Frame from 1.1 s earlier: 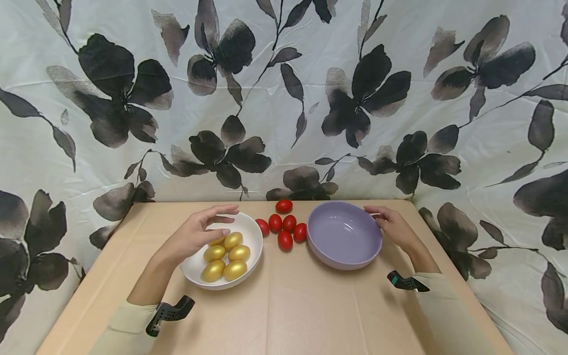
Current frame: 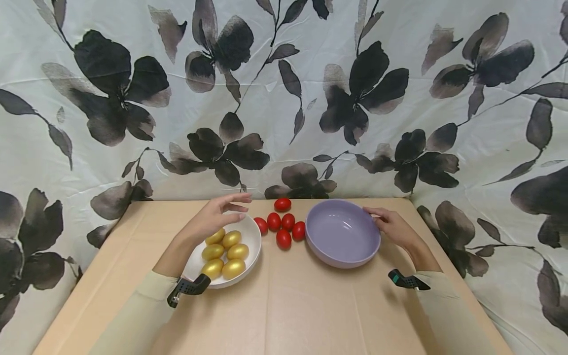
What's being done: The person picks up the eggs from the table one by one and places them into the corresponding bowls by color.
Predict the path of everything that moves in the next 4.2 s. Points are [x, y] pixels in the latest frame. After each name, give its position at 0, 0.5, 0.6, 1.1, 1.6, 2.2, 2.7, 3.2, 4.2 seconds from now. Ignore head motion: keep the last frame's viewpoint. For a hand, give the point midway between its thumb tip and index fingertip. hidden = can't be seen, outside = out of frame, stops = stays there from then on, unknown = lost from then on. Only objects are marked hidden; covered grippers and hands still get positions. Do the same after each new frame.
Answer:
left hand: [246, 207] [256, 201] [258, 199] [268, 193] [276, 190] [283, 191] [286, 194] [288, 197] [286, 204]

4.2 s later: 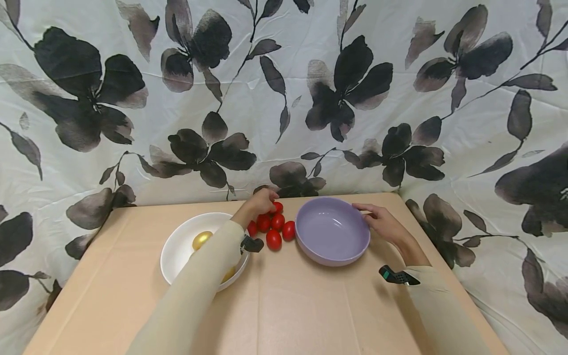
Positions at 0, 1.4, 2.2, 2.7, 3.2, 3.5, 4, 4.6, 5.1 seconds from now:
red egg: [276, 208] [273, 200] [284, 204] [295, 210] [303, 218] [308, 222] [314, 223] [318, 222] [322, 222]
left hand: [275, 205] [274, 199] [284, 202] [296, 209] [306, 217] [310, 222] [315, 223] [320, 223] [324, 223]

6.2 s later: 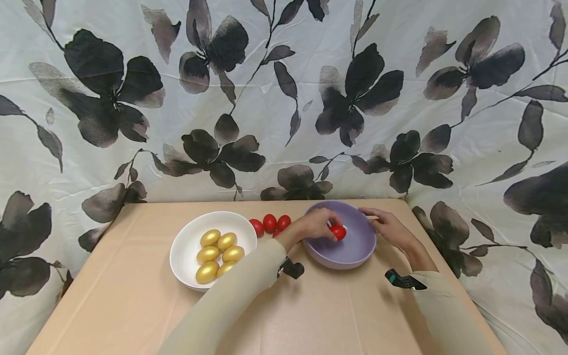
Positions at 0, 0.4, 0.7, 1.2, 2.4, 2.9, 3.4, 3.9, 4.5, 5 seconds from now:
left hand: [338, 235] [335, 240] [333, 240] [329, 223] [284, 211] [276, 218] [271, 222] [269, 227] [270, 225] [271, 213]

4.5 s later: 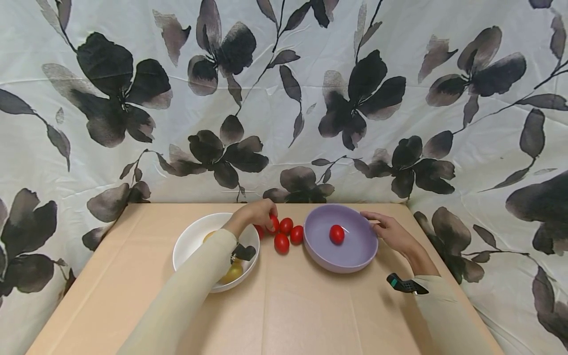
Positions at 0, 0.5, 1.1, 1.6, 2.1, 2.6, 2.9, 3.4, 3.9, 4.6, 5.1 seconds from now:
red egg: [272, 225] [273, 215] [275, 209] [280, 209] [286, 213] [293, 218] [299, 220] [306, 224] [313, 229] [319, 229] [323, 231]
left hand: [272, 226] [273, 214] [277, 209] [281, 209] [286, 212] [294, 217] [300, 219] [308, 223] [315, 229] [321, 229] [326, 230]

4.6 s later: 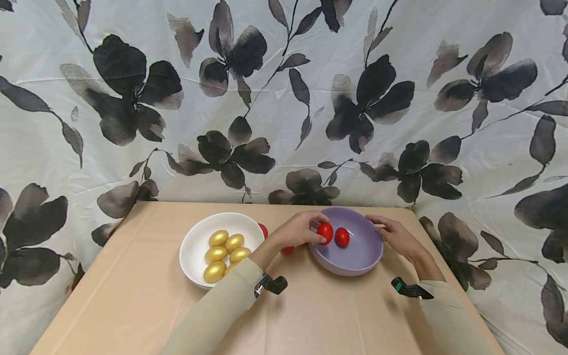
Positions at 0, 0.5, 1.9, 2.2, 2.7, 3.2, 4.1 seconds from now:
red egg: [325, 233] [329, 234] [333, 241] [334, 242] stops
left hand: [327, 232] [331, 234] [336, 242] [337, 245] [335, 248] [335, 247] [321, 220]

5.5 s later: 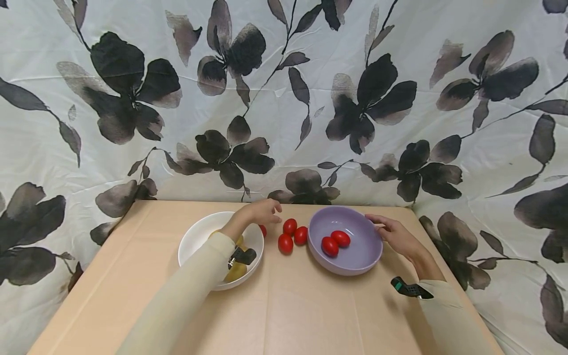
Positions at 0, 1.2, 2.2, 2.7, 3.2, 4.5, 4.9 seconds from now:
red egg: [262, 231] [276, 230] [278, 219] [281, 213] [287, 212] [308, 219] [316, 225]
left hand: [279, 218] [275, 229] [278, 219] [281, 216] [288, 213] [310, 220] [318, 224]

